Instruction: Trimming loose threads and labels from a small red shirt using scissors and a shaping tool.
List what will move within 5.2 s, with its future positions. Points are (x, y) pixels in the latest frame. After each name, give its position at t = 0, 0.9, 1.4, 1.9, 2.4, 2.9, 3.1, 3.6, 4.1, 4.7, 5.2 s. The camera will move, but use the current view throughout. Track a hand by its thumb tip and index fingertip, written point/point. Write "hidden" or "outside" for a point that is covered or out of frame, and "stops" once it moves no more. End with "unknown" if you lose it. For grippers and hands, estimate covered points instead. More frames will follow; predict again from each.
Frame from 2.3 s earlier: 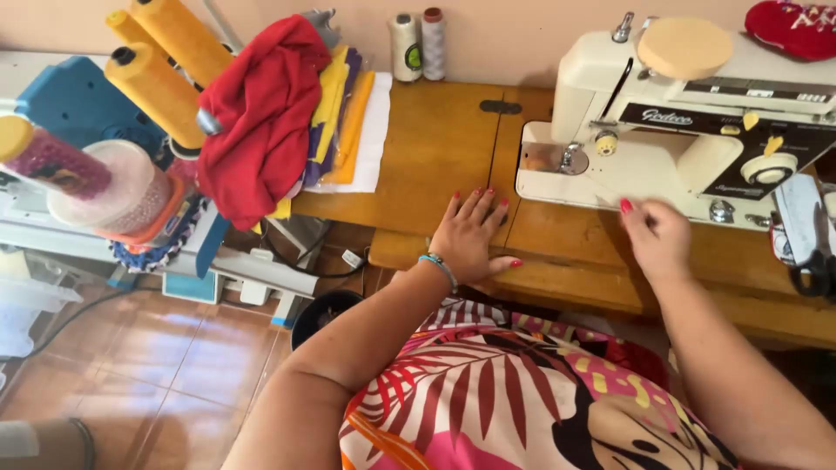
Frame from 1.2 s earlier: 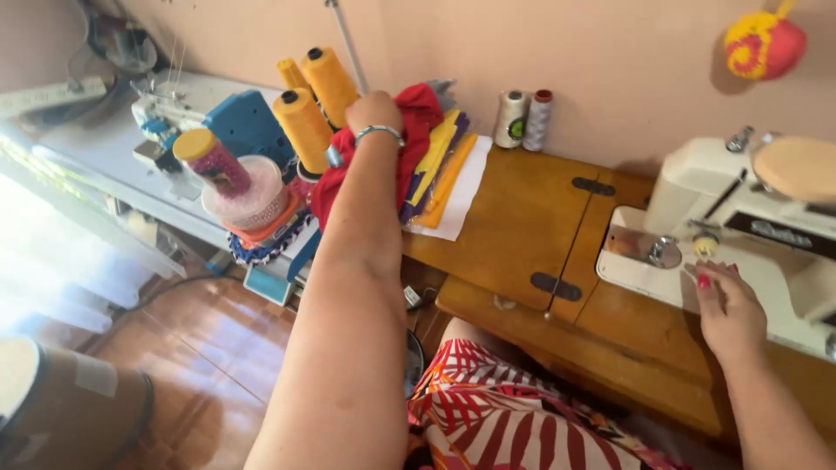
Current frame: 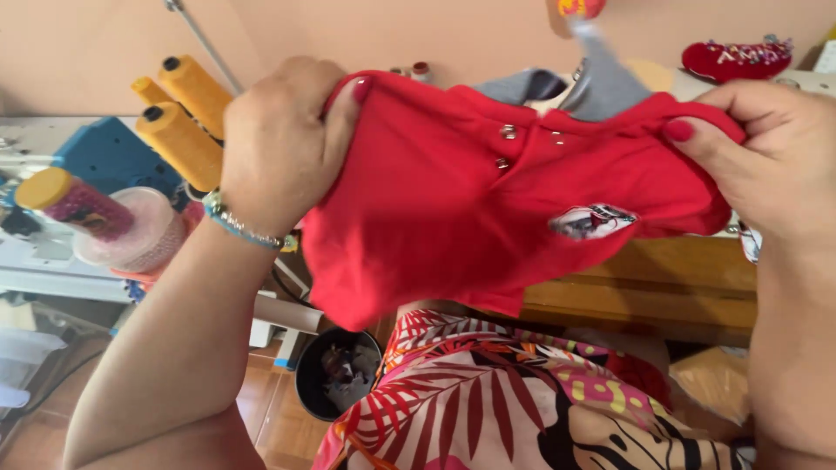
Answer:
small red polo shirt with grey collar: (496, 189) (484, 270) (482, 268) (483, 275) (481, 275) (479, 272) (479, 266) (459, 272) (451, 260) (465, 265) (465, 264)
black-handled scissors: (792, 277) (792, 277) (792, 277) (792, 277) (792, 277) (792, 277) (792, 277) (792, 277) (792, 277) (808, 265) (675, 305)
left hand: (358, 85)/(342, 102) (482, 237)/(460, 222) (497, 222)/(482, 214) (504, 265)/(505, 247) (499, 253)/(493, 242) (497, 254)/(490, 241) (474, 235)/(456, 227) (494, 281)/(497, 280) (497, 274)/(503, 277) stops
right hand: (669, 112)/(673, 124) (524, 267)/(524, 233) (525, 264)/(530, 250) (526, 260)/(527, 255) (527, 266)/(522, 268) (517, 264)/(508, 270) (520, 265)/(508, 269) (518, 273)/(520, 268) (744, 256)/(735, 246) (811, 297)/(826, 266) (695, 337)/(666, 301)

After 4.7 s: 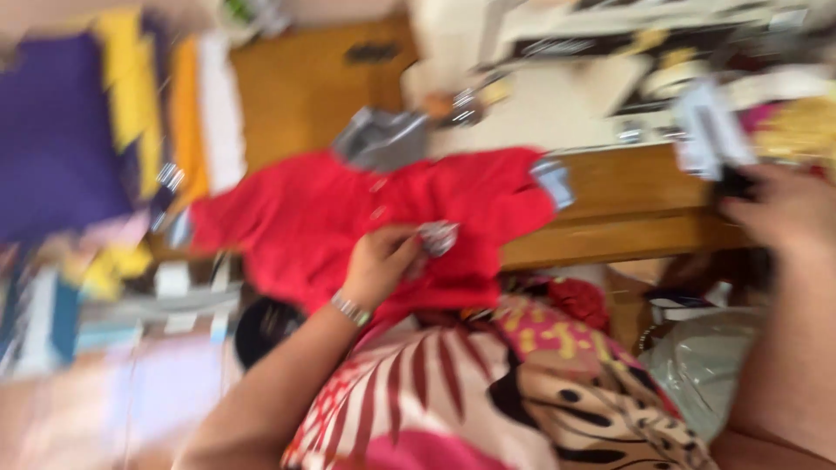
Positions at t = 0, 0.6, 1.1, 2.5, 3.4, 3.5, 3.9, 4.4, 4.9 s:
small red polo shirt with grey collar: (379, 228) (356, 238) (350, 242) (353, 245) (350, 247) (349, 246) (345, 247) (352, 244) (354, 243)
black-handled scissors: (725, 170) (607, 242) (508, 244) (406, 196) (506, 251) (504, 250) (501, 248) (458, 191) (453, 187)
left hand: (416, 240)/(426, 246) (415, 248)/(425, 255) (412, 253)/(420, 267) (420, 255)/(425, 255) (410, 272)/(412, 281) (411, 272)/(410, 282) (409, 276)/(406, 286) (416, 272)/(417, 278) (447, 262)/(442, 255)
right hand: (725, 203)/(741, 168) (625, 274)/(597, 238) (534, 265)/(517, 253) (431, 223)/(420, 186) (524, 259)/(520, 254) (516, 245)/(520, 254) (517, 250)/(516, 252) (461, 233)/(447, 203) (441, 224)/(430, 196)

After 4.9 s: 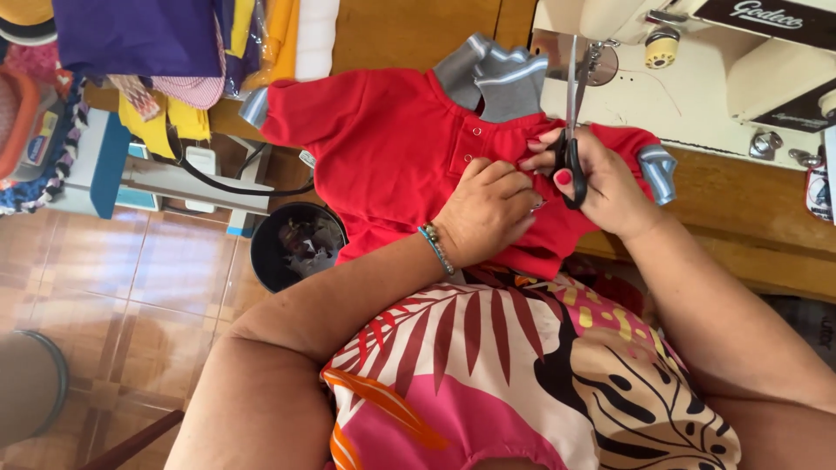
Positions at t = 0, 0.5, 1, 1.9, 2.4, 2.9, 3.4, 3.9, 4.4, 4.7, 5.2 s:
small red polo shirt with grey collar: (451, 167) (447, 167) (448, 175) (447, 163) (466, 182) (466, 182) (466, 182) (461, 182) (463, 179) (456, 174) (458, 171)
black-handled scissors: (571, 133) (597, 159) (606, 270) (597, 155) (626, 157) (648, 142) (694, 159) (734, 173) stops
left hand: (536, 214)/(531, 205) (533, 210)/(530, 208) (525, 219)/(526, 224) (509, 204)/(524, 195) (492, 201)/(510, 158) (475, 209)/(479, 137) (433, 121)/(433, 92) (467, 115)/(459, 104) (527, 166)/(532, 137) (534, 185)/(535, 194) (527, 186)/(542, 168)
right hand: (548, 171)/(539, 137) (575, 212)/(572, 174) (619, 295)/(594, 281) (608, 199)/(609, 151) (636, 198)/(637, 144) (655, 188)/(664, 133) (698, 202)/(727, 155) (734, 212)/(766, 170) (584, 198)/(579, 180) (568, 198)/(570, 173) (548, 194)/(554, 183)

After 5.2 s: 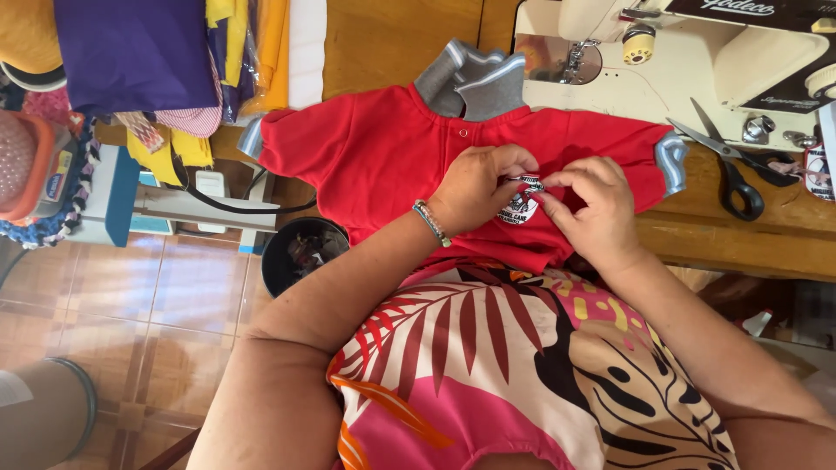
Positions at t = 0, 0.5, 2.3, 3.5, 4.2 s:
left hand: (520, 187)/(534, 168) (520, 192)/(535, 173) (527, 193)/(533, 184) (531, 189)/(537, 188) (540, 209)/(530, 213)
right hand: (542, 193)/(546, 182) (611, 180)/(613, 174) unknown

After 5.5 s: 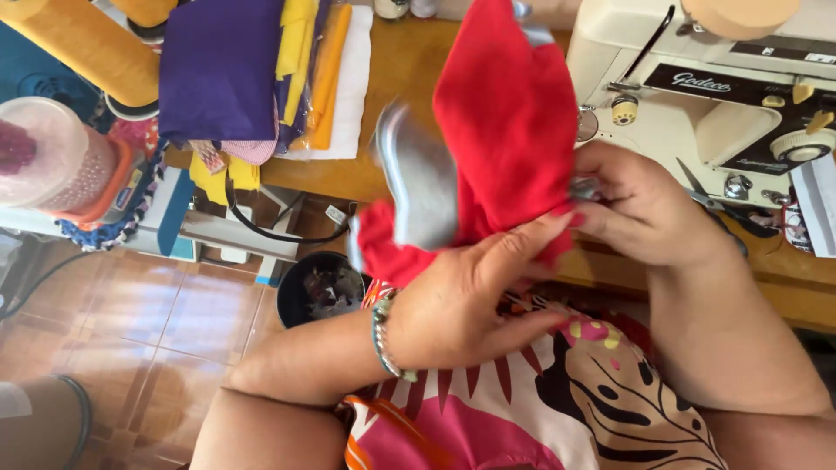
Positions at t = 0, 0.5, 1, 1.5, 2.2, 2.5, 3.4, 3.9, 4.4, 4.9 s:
small red polo shirt with grey collar: (496, 157) (525, 241) (529, 249) (530, 245) (530, 246) (538, 246) (525, 243) stops
left hand: (555, 311)/(554, 229) (467, 260)/(431, 273) (468, 271)/(455, 269) (464, 254)/(453, 241) (536, 259)/(528, 252) (571, 253)/(561, 242) (557, 236)/(551, 228) (561, 242)/(557, 231) (564, 258)/(561, 241) (560, 247)/(558, 237)
right hand: (568, 207)/(551, 188) (588, 237)/(590, 243) (596, 249)/(604, 258) (587, 259)/(599, 264) (566, 273)/(579, 269) (572, 279)/(584, 267) (574, 248)/(575, 263) (559, 254)/(562, 244) (565, 251)/(573, 258) (560, 251)/(567, 257)

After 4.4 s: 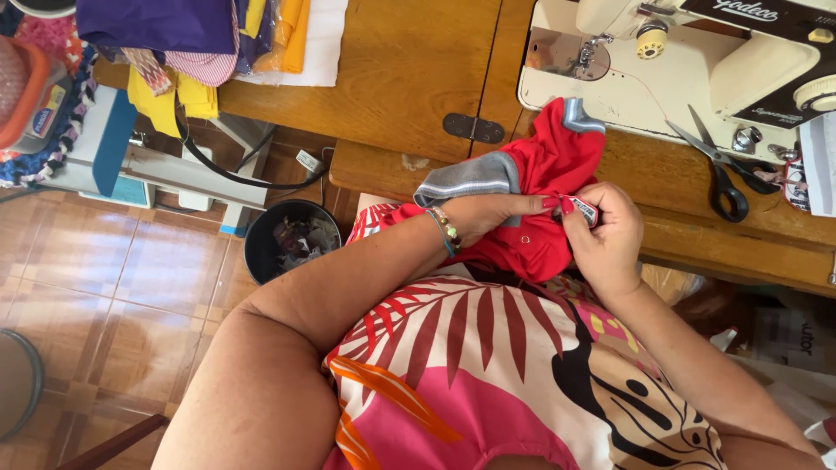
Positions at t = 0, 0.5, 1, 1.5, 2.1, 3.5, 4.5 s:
small red polo shirt with grey collar: (529, 189) (528, 188) (526, 185) (528, 186) (530, 186) (436, 117) (455, 145)
black-handled scissors: (717, 157) (717, 157) (717, 157) (717, 157) (717, 157) (714, 192) (625, 214)
left hand: (570, 208)/(560, 190) (569, 195)/(560, 186) (572, 183)/(554, 181) (562, 203)/(559, 199) (564, 193)/(557, 190) (537, 36)/(528, 59) (551, 157)/(510, 154)
right hand: (566, 201)/(574, 208) (561, 201)/(568, 208) (567, 194)/(569, 210) (570, 193)/(575, 214) (569, 194)/(577, 212) (734, 225)/(738, 186) (653, 251)/(657, 210)

